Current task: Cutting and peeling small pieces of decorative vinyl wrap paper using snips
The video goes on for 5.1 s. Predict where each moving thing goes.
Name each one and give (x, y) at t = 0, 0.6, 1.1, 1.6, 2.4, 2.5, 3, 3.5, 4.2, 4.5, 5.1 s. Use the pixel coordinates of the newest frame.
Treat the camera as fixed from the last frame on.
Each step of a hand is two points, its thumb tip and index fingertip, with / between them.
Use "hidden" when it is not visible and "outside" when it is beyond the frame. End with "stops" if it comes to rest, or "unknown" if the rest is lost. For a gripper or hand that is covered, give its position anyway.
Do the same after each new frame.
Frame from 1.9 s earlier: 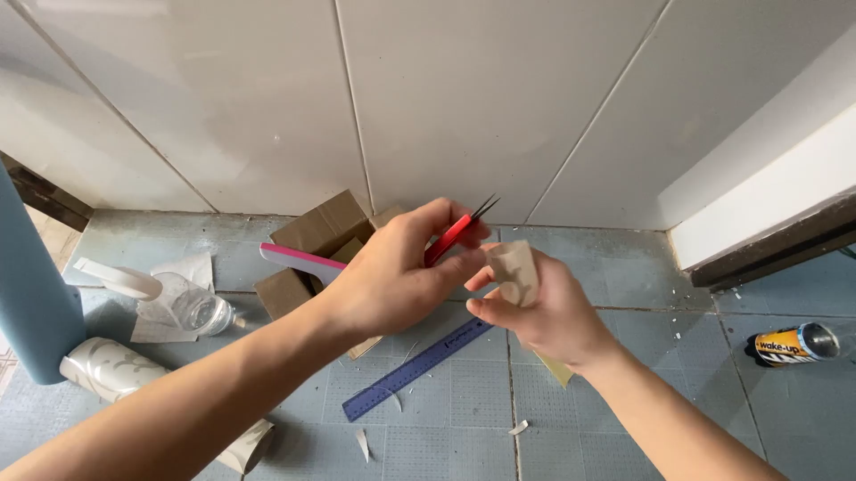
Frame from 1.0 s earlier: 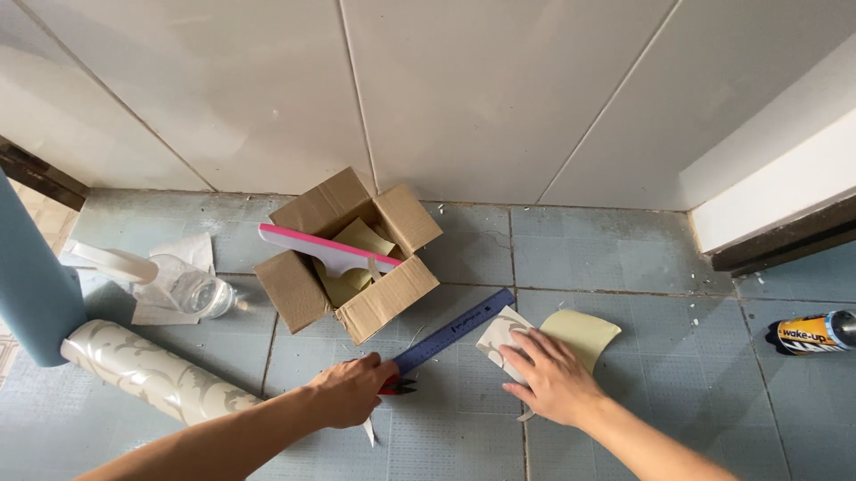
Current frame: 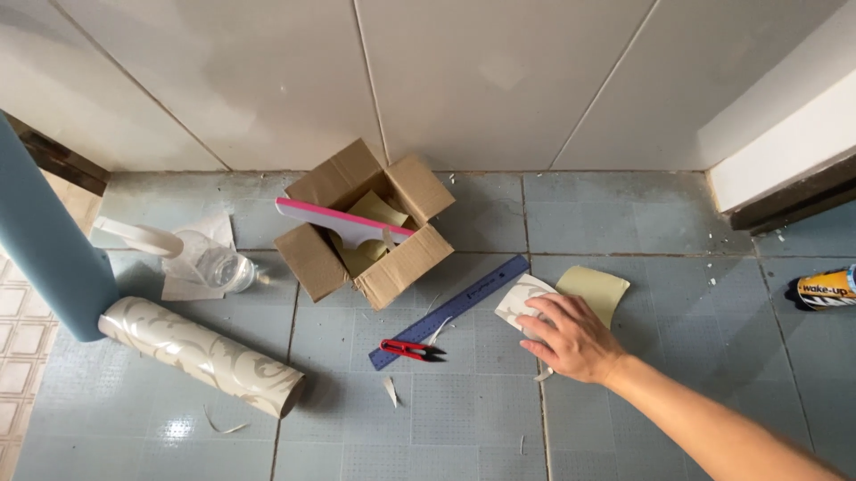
roll of patterned vinyl wrap: (201, 355) (201, 355) (274, 396) (480, 364) (513, 325) (510, 326) (512, 324) (513, 332) (504, 340) (500, 352) (488, 373)
left hand: outside (310, 367)/(309, 369) (318, 392)/(320, 369) (437, 263)/(427, 252) (423, 290)/(442, 288) (434, 320)/(444, 296) (446, 340)/(448, 315) (412, 314)/(429, 299) (428, 296)/(425, 306) (422, 289)/(419, 302) (409, 267)/(394, 290)
right hand: (523, 342)/(522, 323) (575, 311)/(572, 278) (542, 319)/(537, 296) (479, 376)/(466, 346) (525, 336)/(499, 293) (521, 336)/(498, 300) (514, 324)/(501, 316) (509, 334)/(509, 336) (483, 342)/(476, 337) (490, 356)/(479, 351) (525, 418)/(497, 381)

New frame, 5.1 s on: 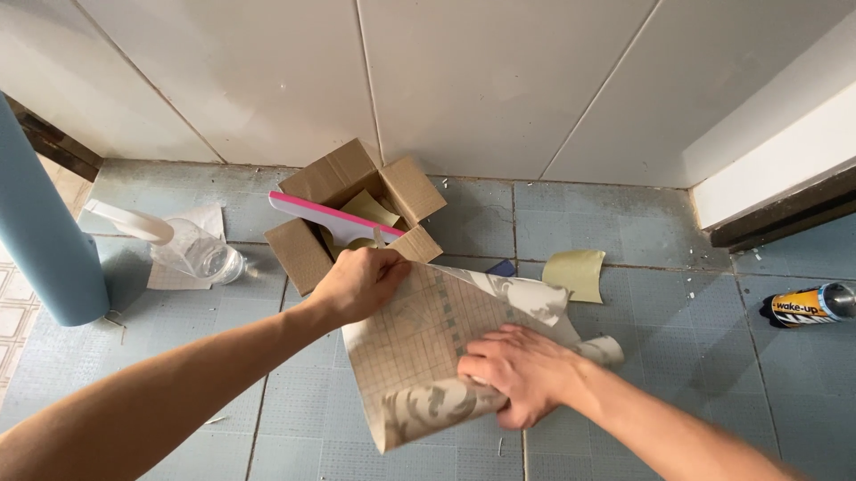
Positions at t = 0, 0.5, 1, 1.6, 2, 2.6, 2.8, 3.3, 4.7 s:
red thread snips: hidden hidden hidden hidden hidden hidden hidden (400, 344) (379, 383)
small patterned vinyl piece: (519, 289) (519, 289) (519, 289) (528, 305) (529, 321) (482, 302) (440, 312) (442, 311) (490, 279)
roll of patterned vinyl wrap: (475, 370) (433, 397) (419, 411) (402, 379) (412, 373) (419, 378) (412, 379) (440, 406) (440, 406)
left hand: (401, 266)/(385, 288) (391, 255)/(368, 281) (403, 307)/(391, 315) (387, 315)/(381, 317) (391, 315)/(385, 318) (399, 317)/(394, 322) (406, 315)/(398, 323) (384, 353)/(370, 361) (373, 399)/(374, 388)
right hand: (509, 420)/(483, 382) outside/(472, 454) outside/(485, 476) (527, 336)/(546, 277) (534, 324)/(543, 318) (491, 311)/(480, 298) (448, 327)/(435, 323) (462, 322)/(445, 315) (491, 304)/(487, 291)

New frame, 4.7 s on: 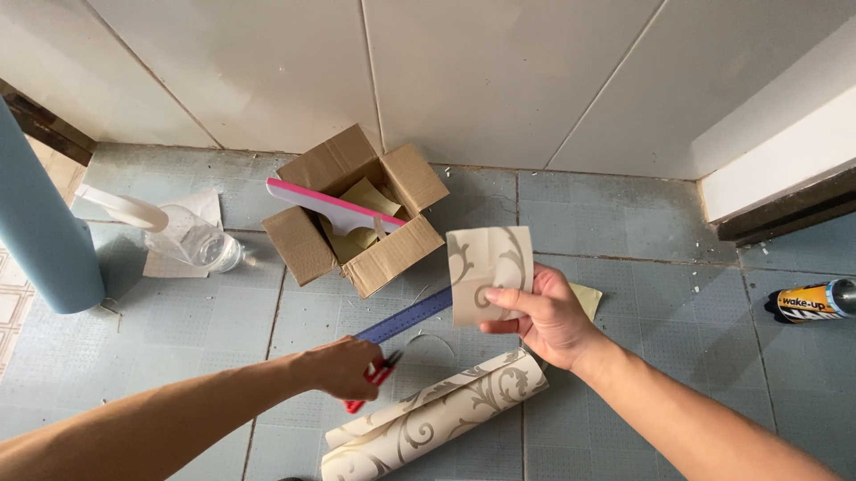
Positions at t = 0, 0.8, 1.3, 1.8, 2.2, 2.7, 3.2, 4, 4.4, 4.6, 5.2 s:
red thread snips: (376, 375) (462, 288) (490, 287) (443, 233) (426, 214) (431, 241) (457, 286) (476, 297) (481, 329) (486, 340) (498, 343)
small patterned vinyl piece: (491, 274) (536, 218) (567, 198) (561, 197) (537, 238) (553, 284) (583, 287) (536, 222) (556, 235) stops
left hand: (370, 391)/(371, 379) (466, 308)/(469, 283) (487, 315)/(493, 287) (462, 254)/(477, 252) (504, 228)/(486, 209) (520, 278)/(502, 266) (560, 338)/(546, 325) (544, 291)/(563, 264) (553, 323)/(579, 277) (569, 335)/(585, 273) (528, 348)/(590, 285)
right hand: (490, 297)/(486, 283) (519, 243)/(534, 223) (544, 225)/(562, 205) (535, 234)/(554, 207) (515, 285)/(527, 266) (578, 301)/(585, 282) (573, 294)/(592, 274) (550, 295)/(573, 290) (592, 313)/(605, 316) (590, 313)/(608, 317) (600, 320)/(623, 319)

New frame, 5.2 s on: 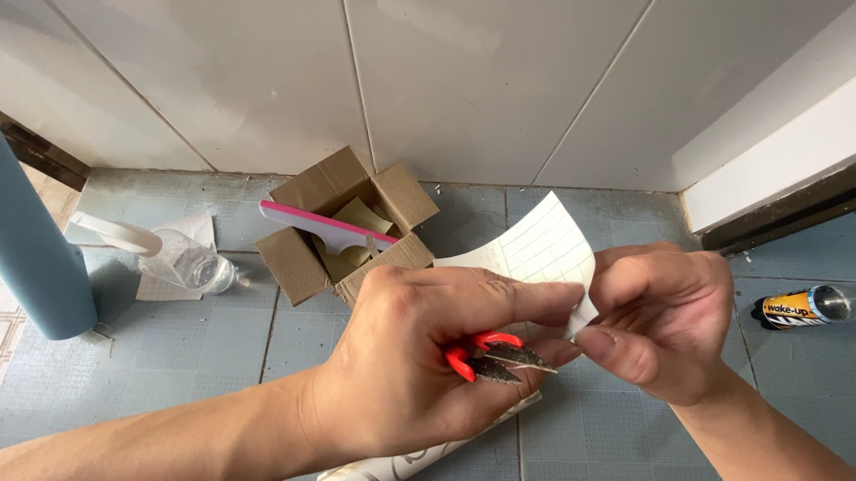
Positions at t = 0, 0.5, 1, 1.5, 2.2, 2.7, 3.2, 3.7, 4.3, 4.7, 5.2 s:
red thread snips: (487, 357) (492, 352) (512, 325) (540, 234) (529, 225) (501, 272) (483, 241) (482, 234) (483, 230) stops
small patterned vinyl piece: (538, 257) (534, 257) (507, 219) (560, 182) (542, 193) (534, 228) (528, 321) (514, 336) stops
left hand: (516, 361)/(571, 299) (517, 355)/(577, 322) (508, 318)/(576, 273) (584, 259)/(563, 261) (585, 257)/(594, 234) (569, 297)/(576, 279) (572, 302)/(566, 298) (575, 300)/(569, 298) (576, 301)/(576, 298) stops
right hand: (584, 332)/(607, 330) (586, 334)/(598, 329) (579, 291)/(574, 293) (605, 249)/(599, 242) (609, 248)/(605, 221) (594, 294)/(585, 279) (593, 310)/(590, 306) (594, 318)/(584, 306) (599, 319)/(594, 306) (607, 322)/(599, 310) (608, 321)/(600, 309)

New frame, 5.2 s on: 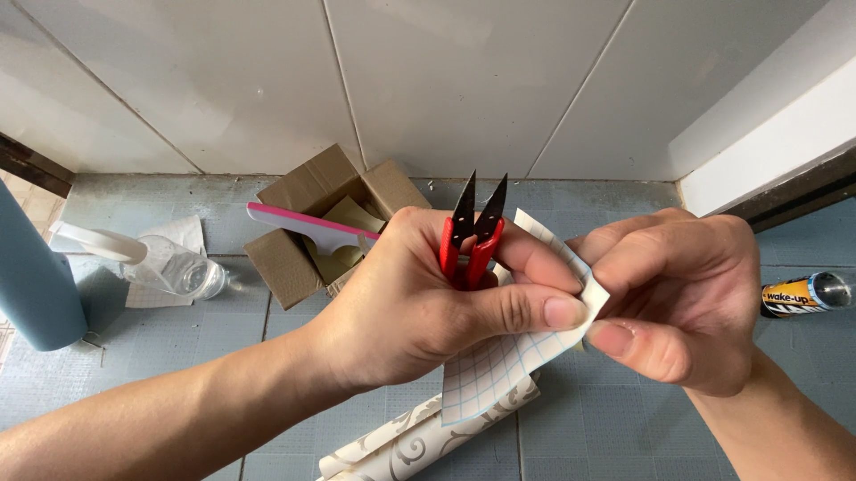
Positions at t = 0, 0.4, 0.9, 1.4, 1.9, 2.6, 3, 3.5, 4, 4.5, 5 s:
red thread snips: (472, 234) (472, 232) (472, 231) (473, 232) (475, 236) (476, 265) (483, 269) (488, 280) (485, 291) stops
small patterned vinyl piece: (508, 347) (509, 347) (509, 347) (511, 348) (512, 352) (509, 379) (511, 398) (509, 424) (507, 446) stops
left hand: (575, 311)/(575, 306) (574, 313)/(574, 308) (575, 312)/(581, 306) (580, 314)/(579, 308) (579, 318)/(576, 313) (581, 330)/(569, 313) (593, 343)/(569, 330) (588, 389)/(567, 355) (585, 417)/(570, 383) stops
right hand: (602, 329)/(594, 315) (601, 328)/(595, 314) (604, 327)/(595, 313) (605, 327)/(597, 317) (608, 327)/(604, 316) (628, 322)/(602, 312) (627, 339)/(620, 333) (625, 387)/(608, 379) (627, 423)/(613, 398) (627, 434)/(614, 411) (623, 431)/(613, 411)

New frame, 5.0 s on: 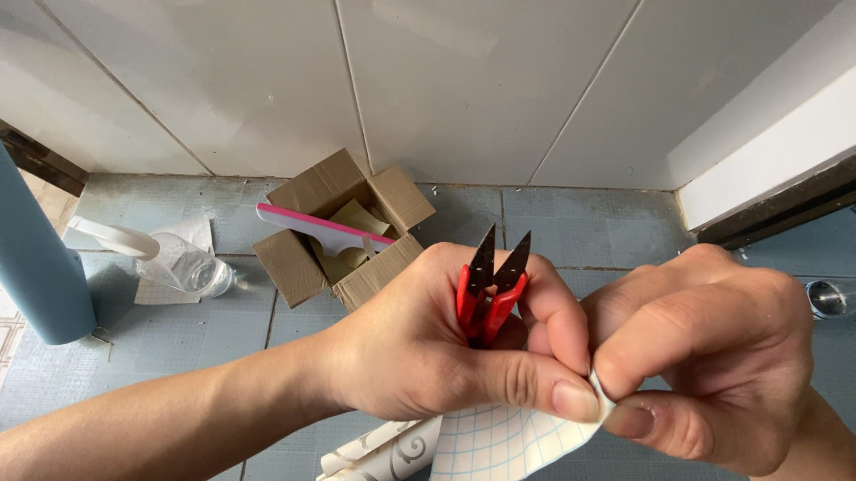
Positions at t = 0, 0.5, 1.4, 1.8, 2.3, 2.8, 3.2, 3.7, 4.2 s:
red thread snips: (490, 285) (474, 262) (444, 265) stops
small patterned vinyl piece: (508, 433) (500, 381) (511, 380) (516, 386) (516, 384) (518, 384) stops
left hand: (578, 406)/(569, 376) (561, 335)/(549, 319) (545, 333)/(554, 352) (551, 339)/(561, 352) (552, 341)/(566, 350) (553, 339)/(563, 357) (553, 341)/(562, 359) (552, 341)/(566, 354) (555, 341)/(569, 354)
right hand: (614, 415)/(606, 399) (588, 341)/(590, 335) (579, 327)/(579, 313) (590, 331)/(590, 317) (589, 334)/(589, 316) (591, 331)/(591, 318) (594, 331)/(594, 317) stops

